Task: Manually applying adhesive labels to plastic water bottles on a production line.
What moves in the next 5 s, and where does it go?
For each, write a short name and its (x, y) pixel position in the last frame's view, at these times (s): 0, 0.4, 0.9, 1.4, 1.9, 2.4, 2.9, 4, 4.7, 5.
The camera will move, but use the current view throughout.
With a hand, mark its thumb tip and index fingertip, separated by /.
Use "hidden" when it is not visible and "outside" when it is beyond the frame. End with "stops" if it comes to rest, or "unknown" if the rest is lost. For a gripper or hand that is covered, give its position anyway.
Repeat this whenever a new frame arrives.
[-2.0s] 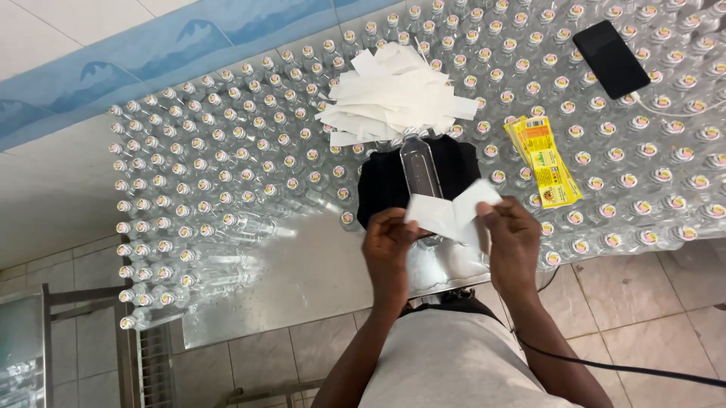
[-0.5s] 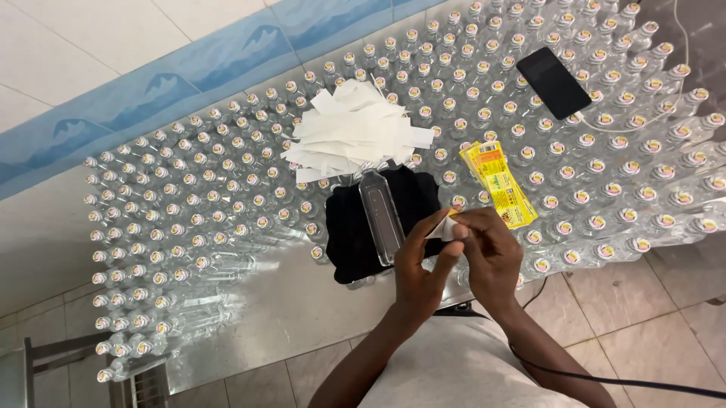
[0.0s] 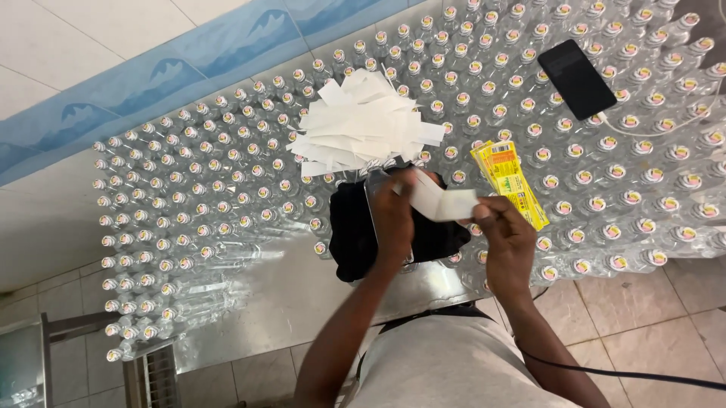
clear plastic water bottle: (375, 198) (375, 198) (375, 198) (375, 198) (375, 198) (375, 198) (375, 198) (229, 312) (220, 321) (262, 270)
yellow adhesive label: (454, 204) (517, 199) (428, 230) (382, 236) (399, 241) (397, 242) (393, 238) (270, 286) (201, 377) (217, 311)
white backing paper strip: (425, 195) (345, 114) hidden hidden hidden hidden hidden hidden hidden hidden
left hand: (409, 170)/(420, 172) (303, 107)/(302, 106) (425, 273)/(407, 243) (363, 255)/(360, 243) (382, 247)/(373, 244) (382, 244)/(375, 243) (382, 239)/(375, 233) (236, 295)/(208, 301) (231, 343)/(168, 322) (253, 338)/(214, 336)
right hand: (485, 209)/(478, 205) (566, 206)/(558, 198) (442, 250)/(433, 240) (406, 267)/(407, 249) (417, 242)/(426, 231) (415, 244)/(422, 229) (408, 244)/(418, 231) (282, 327)/(265, 293) (252, 342)/(236, 300) (241, 314)/(251, 268)

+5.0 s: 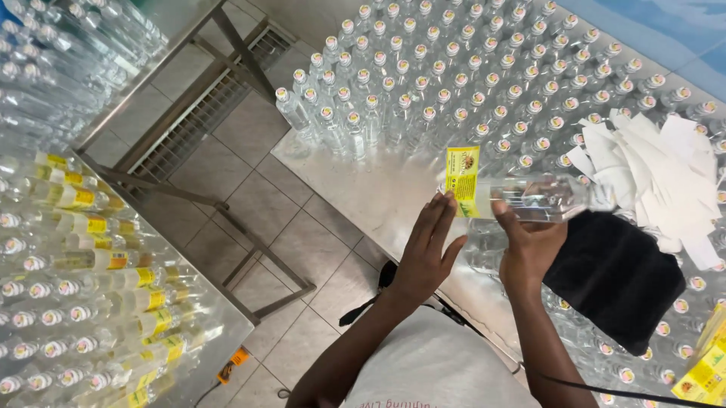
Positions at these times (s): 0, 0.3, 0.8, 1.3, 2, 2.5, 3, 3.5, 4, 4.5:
clear plastic water bottle: (531, 199) (448, 225) (341, 277) (185, 375) hidden hidden hidden hidden hidden hidden
clear plastic water bottle: (338, 135) (338, 135) (338, 135) (338, 135) (338, 135) (338, 135) (379, 194) (588, 272) (603, 276) (603, 277)
yellow adhesive label: (463, 184) (413, 234) (337, 295) (207, 360) hidden hidden hidden hidden hidden hidden
left hand: (466, 234)/(453, 200) (440, 245)/(419, 206) (366, 288)/(342, 265) (193, 364)/(171, 384) (235, 284)/(202, 324) (340, 146)/(312, 125) (385, 203)/(355, 178) (618, 267)/(591, 229) (645, 272)/(615, 233) (638, 295)/(608, 231)
right hand: (475, 207)/(518, 186) (408, 249)/(435, 217) (340, 306)/(330, 255) (405, 266)/(397, 232) (450, 258)/(448, 228) (554, 303)/(565, 281) (647, 356)/(665, 345) outside/(683, 389) outside outside

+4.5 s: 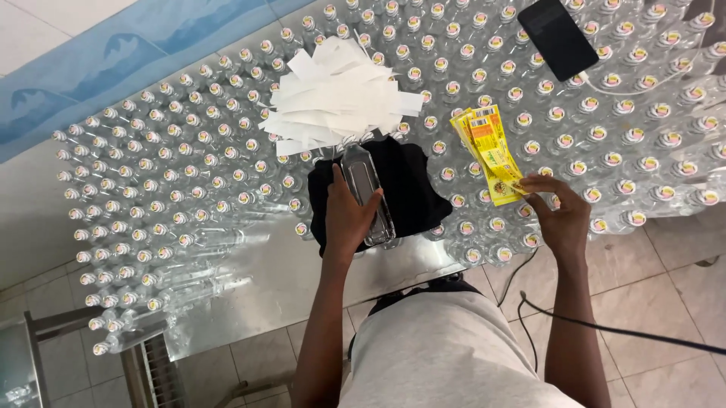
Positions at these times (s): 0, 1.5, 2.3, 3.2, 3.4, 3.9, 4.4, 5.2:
yellow adhesive label: (497, 153) (429, 203) (425, 194) (445, 189) (453, 179) (471, 141) (471, 165) (369, 212)
white backing paper strip: hidden (428, 204) (421, 197) (442, 191) (446, 185) (367, 120) hidden hidden
left hand: (382, 187)/(334, 166) (407, 192)/(405, 188) (369, 204)/(371, 201) (398, 205)/(409, 180) (450, 207)/(441, 169) (318, 101)/(331, 99) (335, 151)/(331, 140) (347, 220)/(347, 214)
right hand: (526, 193)/(526, 187) (416, 198)/(429, 168) (460, 191)/(455, 193) (476, 184)/(477, 180) (454, 195)/(451, 187) (521, 163)/(523, 155) (495, 181)/(492, 170) (387, 210)/(392, 209)

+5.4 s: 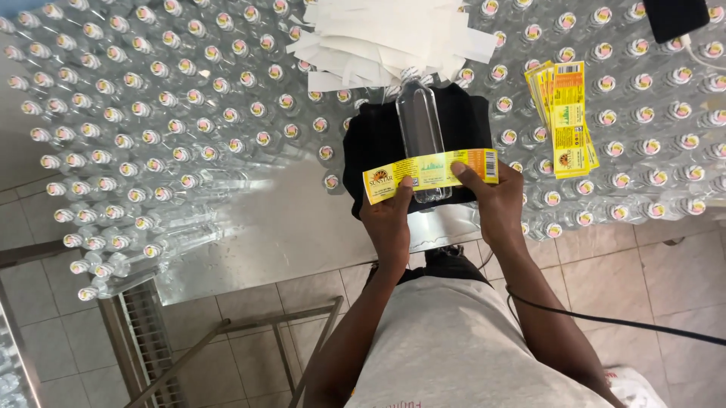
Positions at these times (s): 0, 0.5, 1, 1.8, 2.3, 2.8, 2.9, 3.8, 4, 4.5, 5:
clear plastic water bottle: (422, 136) (422, 136) (422, 136) (303, 178) (281, 219) (305, 178) (319, 167) (280, 379) outside hidden hidden
yellow adhesive label: (431, 171) (429, 174) (426, 166) (356, 176) (339, 221) (259, 221) (257, 203) (286, 357) outside hidden hidden
left hand: (415, 181)/(398, 176) (411, 184)/(398, 178) (412, 175)/(399, 164) (296, 159)/(251, 156) (289, 204)/(235, 195) (289, 238)/(214, 220) (287, 245)/(243, 237) (291, 353)/(290, 364) outside outside (153, 271)/(105, 297)
right hand: (454, 165)/(460, 165) (450, 169)/(458, 161) (438, 172)/(454, 161) (369, 197)/(404, 132) (319, 245)/(313, 183) (298, 216)/(303, 174) (286, 216)/(300, 167) (261, 388)/(222, 379) (281, 353)/(255, 342) (297, 306)/(277, 285) (351, 249)/(333, 226)

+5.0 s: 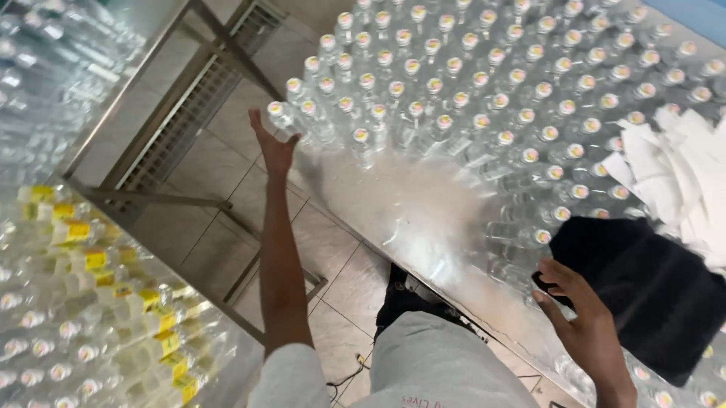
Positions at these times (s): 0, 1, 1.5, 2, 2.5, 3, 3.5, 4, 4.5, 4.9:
clear plastic water bottle: (293, 125) (643, 300) (636, 290) (681, 307) outside stops
yellow adhesive label: hidden outside outside outside outside (707, 400) (688, 369) outside outside outside
white backing paper strip: hidden hidden hidden outside outside outside (722, 386) outside outside outside
left hand: (301, 132)/(254, 112) (689, 307)/(635, 271) (704, 290)/(645, 223) outside/(701, 248) outside outside/(724, 360) outside/(721, 294) outside outside outside
right hand: (536, 299)/(537, 269) outside/(720, 403) outside outside outside outside outside outside outside outside

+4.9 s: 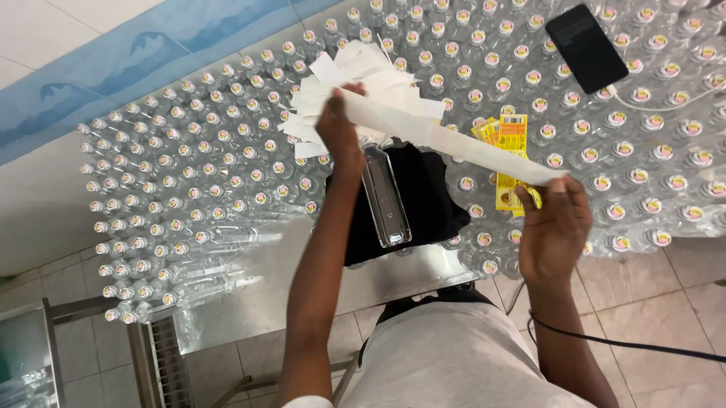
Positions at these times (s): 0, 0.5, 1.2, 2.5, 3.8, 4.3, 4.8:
clear plastic water bottle: (386, 196) (386, 196) (386, 196) (386, 196) (298, 237) (253, 288) (211, 327)
yellow adhesive label: (499, 159) (486, 203) (358, 225) (401, 223) (353, 212) (318, 276) (218, 320)
left hand: (335, 89)/(355, 87) (370, 180)/(371, 167) (347, 246)/(337, 237) (380, 227)/(359, 220) (294, 216)/(266, 217) (254, 269)/(219, 258) (230, 361)/(193, 369)
right hand: (559, 186)/(557, 178) (513, 216)/(510, 211) (386, 278)/(378, 258) (416, 223)/(424, 213) (350, 256)/(347, 230) (311, 273)/(299, 257) (222, 330)/(217, 306)

